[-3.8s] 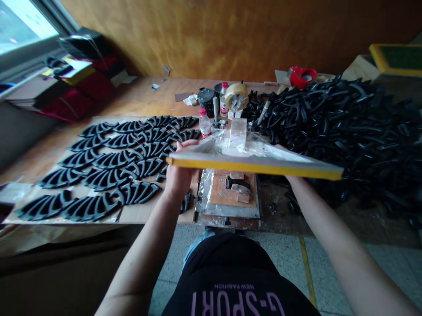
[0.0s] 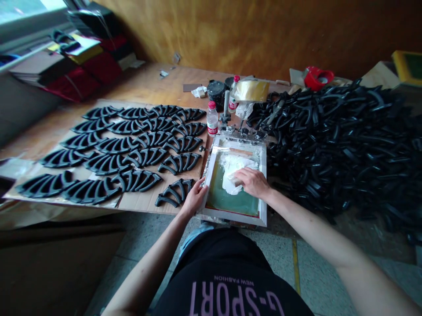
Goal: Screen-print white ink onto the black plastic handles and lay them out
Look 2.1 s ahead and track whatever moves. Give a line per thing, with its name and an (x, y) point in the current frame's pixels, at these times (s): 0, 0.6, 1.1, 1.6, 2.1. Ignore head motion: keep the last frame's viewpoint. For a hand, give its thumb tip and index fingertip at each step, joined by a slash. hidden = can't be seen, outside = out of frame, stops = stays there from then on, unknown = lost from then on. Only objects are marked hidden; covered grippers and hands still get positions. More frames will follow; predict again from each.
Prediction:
yellow-edged screen printing frame: (235, 181) (243, 181) (252, 126) stops
small squeegee: (237, 179) (243, 143) hidden hidden hidden
black plastic handle: hidden hidden (236, 178) (154, 213) (149, 198)
left hand: (208, 186)/(206, 179) (196, 165)/(207, 168) (209, 157)/(218, 158) (160, 206)/(167, 213) (156, 195)/(161, 204)
right hand: (243, 183)/(236, 183) (269, 142)/(271, 133) (242, 181)/(244, 183) (179, 194)/(187, 190) (171, 187)/(179, 186)

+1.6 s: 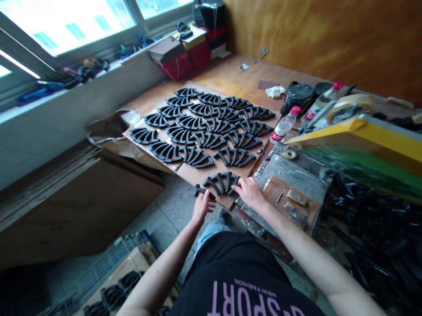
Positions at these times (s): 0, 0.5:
black plastic handle: (204, 192) (201, 177)
left hand: (211, 189)/(213, 197) (207, 176)/(207, 186)
right hand: (231, 188)/(237, 187) (223, 177)/(229, 179)

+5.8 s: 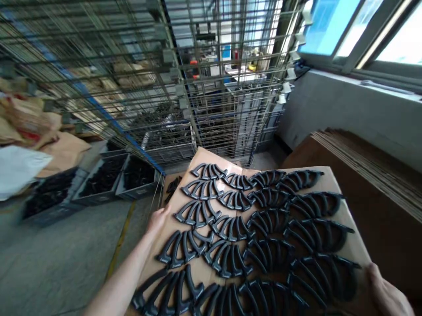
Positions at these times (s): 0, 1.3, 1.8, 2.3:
cardboard sheet with rows of black handles: (254, 241) (208, 216) (205, 200) (205, 200)
hinged wire rack shelf: (221, 105) (221, 105) (221, 105) (204, 143)

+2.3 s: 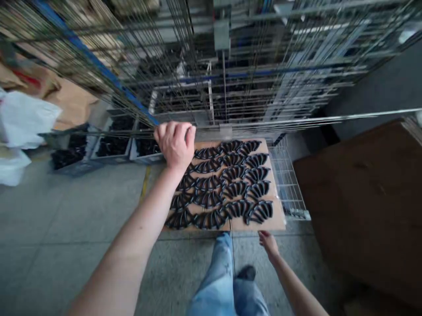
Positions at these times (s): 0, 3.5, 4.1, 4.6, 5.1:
left hand: (195, 134)/(191, 132) outside outside unknown

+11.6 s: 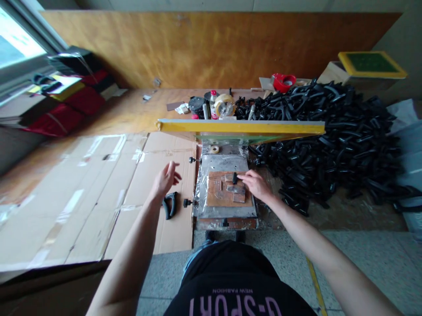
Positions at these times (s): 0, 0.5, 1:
yellow-edged screen printing frame: (241, 130) (231, 185) (228, 185)
small squeegee: (222, 149) (222, 149) (223, 189)
left hand: (175, 159)/(179, 164) (193, 184)/(198, 180) (201, 192)/(197, 184)
right hand: (246, 179)/(239, 176) (257, 168)/(253, 169) (233, 189)/(230, 192)

